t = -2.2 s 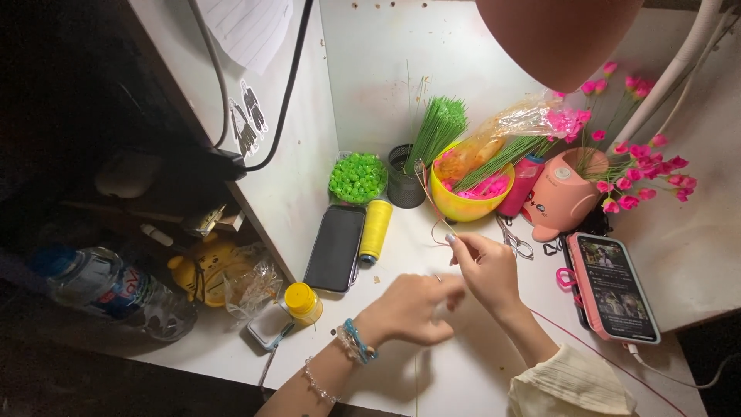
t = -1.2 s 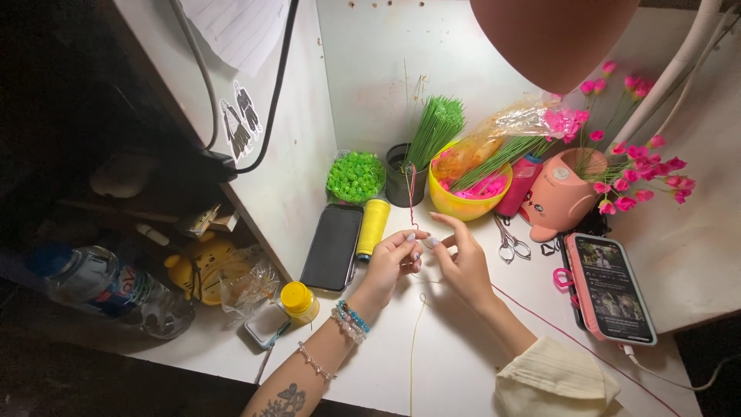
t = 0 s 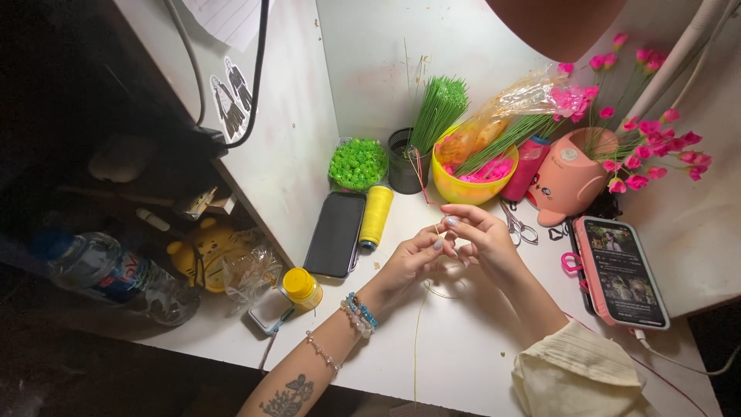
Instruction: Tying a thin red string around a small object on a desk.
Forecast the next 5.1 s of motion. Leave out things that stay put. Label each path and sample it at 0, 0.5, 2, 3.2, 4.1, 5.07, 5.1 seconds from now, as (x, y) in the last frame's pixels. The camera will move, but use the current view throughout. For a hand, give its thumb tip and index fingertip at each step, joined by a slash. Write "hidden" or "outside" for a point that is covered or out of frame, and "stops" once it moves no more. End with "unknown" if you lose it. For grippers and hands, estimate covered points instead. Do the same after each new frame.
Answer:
thin red string: (449, 235) (450, 236) (428, 267) (459, 282) (445, 284) (490, 235) (492, 237)
left hand: (441, 241)/(452, 254) (446, 250)/(448, 253) (391, 209)/(405, 228) (449, 257)/(454, 268) (428, 246)/(429, 250) stops
right hand: (449, 222)/(443, 209) (482, 206)/(466, 198) (442, 201)/(442, 190) (463, 215)/(456, 199) (437, 243)/(428, 210) (580, 229)/(556, 210) (591, 237)/(566, 217)

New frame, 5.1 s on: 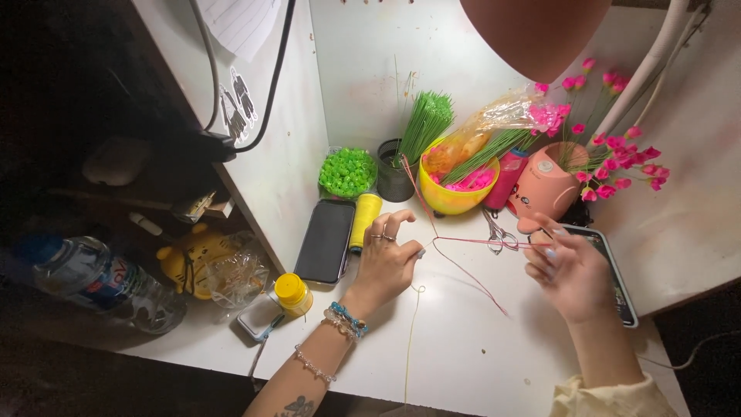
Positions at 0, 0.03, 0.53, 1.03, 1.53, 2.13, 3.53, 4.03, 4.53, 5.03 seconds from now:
thin red string: (475, 241) (477, 243) (491, 255) (521, 260) (476, 270) (444, 237) (438, 243) (446, 254) (444, 292) (440, 269)
thin yellow string: (418, 293) (418, 294) (418, 295) (419, 294) (416, 319) (414, 318) (422, 296) (422, 306) (420, 309) (419, 303)
left hand: (418, 251)/(418, 257) (417, 251)/(417, 258) (417, 257)/(417, 265) (424, 263)/(421, 267) (439, 278)/(439, 285) (439, 278)/(440, 286) (435, 258)/(439, 261) (452, 276)/(456, 288) (449, 281)/(449, 285) (427, 261)/(419, 266)
right hand: (557, 235)/(535, 217) (567, 242)/(544, 224) (560, 273)/(541, 255) (738, 340)/outside (497, 277)/(492, 250) (440, 230)/(431, 233) (433, 225)/(422, 229) (446, 228)/(432, 232) (474, 217)/(467, 230) (453, 230)/(433, 204)

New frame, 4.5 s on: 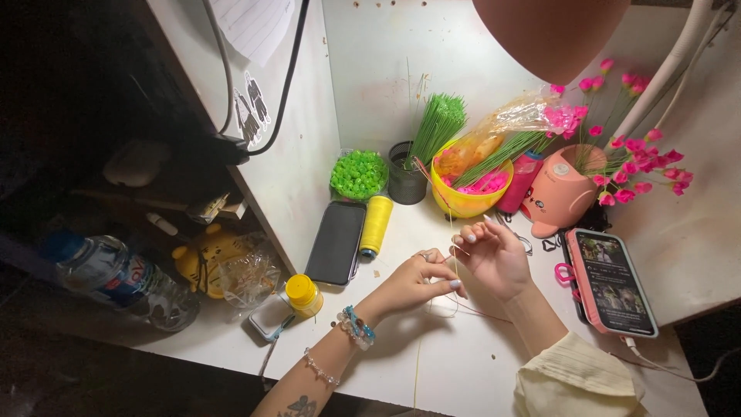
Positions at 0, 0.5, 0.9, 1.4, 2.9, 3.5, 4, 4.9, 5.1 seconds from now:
thin red string: (454, 295) (451, 272) (453, 278) (455, 278) (494, 233) (509, 267) (482, 278) (439, 231) (436, 228)
thin yellow string: (430, 313) (428, 306) (431, 308) (430, 311) (427, 314) (427, 318) (430, 324) (425, 328) (424, 328)
left hand: (459, 285)/(460, 289) (437, 264)/(429, 269) (438, 277)/(433, 279) (443, 283)/(436, 285) (440, 288)/(440, 293) (439, 289)/(438, 294) (454, 289)/(448, 293) (456, 286)/(448, 289) (457, 285)/(449, 289)
right hand: (486, 221)/(479, 233) (464, 233)/(444, 207) (470, 226)/(454, 198) (461, 224)/(454, 197) (602, 204)/(585, 193) (730, 344)/(702, 313) (482, 268)/(474, 240) (432, 229)/(427, 228) (427, 226)/(423, 226)

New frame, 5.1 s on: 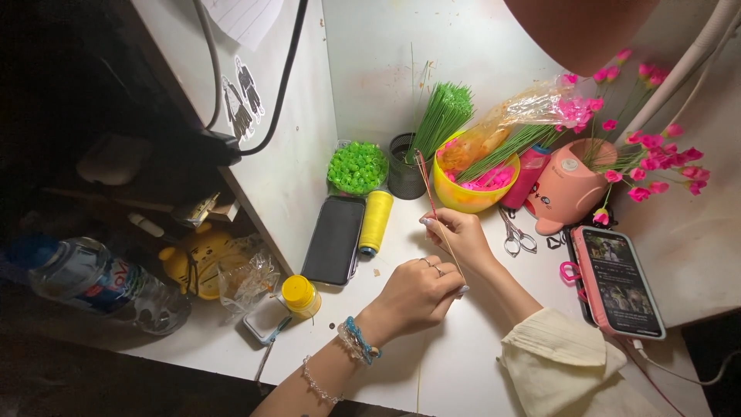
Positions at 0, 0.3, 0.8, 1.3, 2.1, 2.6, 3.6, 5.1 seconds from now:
thin red string: (437, 224) (436, 222) (437, 216) (460, 253) (443, 242) (448, 247) (428, 256) (449, 260)
thin yellow string: (426, 331) (427, 331) (427, 328) (426, 333) (425, 330) (435, 306) (427, 319) (437, 305)
left hand: (462, 287)/(452, 291) (464, 286)/(455, 292) (458, 282)/(452, 290) (463, 293)/(454, 299) (460, 297)/(450, 300) (431, 263)/(435, 253) (424, 233)/(425, 235) (427, 235)/(436, 240)
right hand: (427, 222)/(423, 223) (428, 220)/(424, 220) (434, 210)/(427, 211) (467, 225)/(464, 205) (432, 205)/(437, 194) (440, 246)/(446, 229) (431, 280)/(434, 273) (442, 274)/(450, 267)

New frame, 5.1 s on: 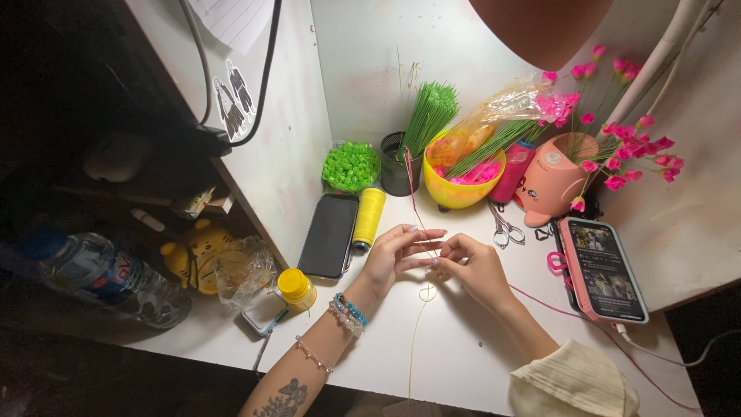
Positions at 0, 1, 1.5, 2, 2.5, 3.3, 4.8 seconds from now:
thin red string: (440, 254) (434, 229) (440, 276) (439, 275) (466, 237) (481, 277) (442, 219)
thin yellow string: (427, 295) (427, 292) (412, 293) (411, 294) (410, 295) (410, 296) (411, 289)
left hand: (416, 228)/(426, 233) (436, 246)/(437, 245) (434, 246)/(424, 251) (432, 246)/(423, 253) (433, 248)/(427, 251) (433, 248)/(432, 247) (426, 237)/(431, 243)
right hand: (432, 266)/(440, 259) (460, 207)/(449, 194) (433, 232)/(431, 210) (437, 226)/(440, 201) (556, 222)/(545, 208) (534, 309)/(537, 286) (439, 210)/(435, 213)

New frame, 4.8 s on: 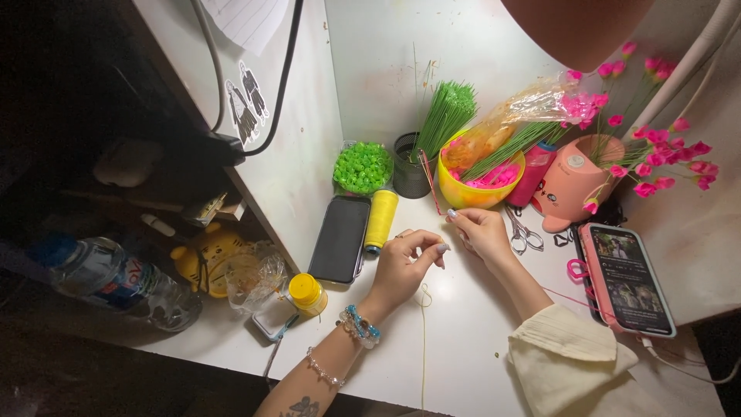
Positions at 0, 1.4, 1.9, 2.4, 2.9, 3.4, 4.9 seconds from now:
thin red string: (456, 224) (450, 235) (451, 240) (450, 242) (450, 244) (448, 237) (483, 244)
left hand: (441, 245)/(446, 251) (452, 260)/(450, 255) (453, 258)/(452, 257) (455, 262)/(454, 260) (451, 265)/(448, 261) (449, 261)/(448, 258) (446, 257)/(439, 260)
right hand: (453, 214)/(448, 217) (442, 233)/(435, 228) (443, 229)/(433, 228) (443, 229)/(431, 223) (457, 222)/(459, 211) (470, 214)/(458, 201) (570, 235)/(558, 214)

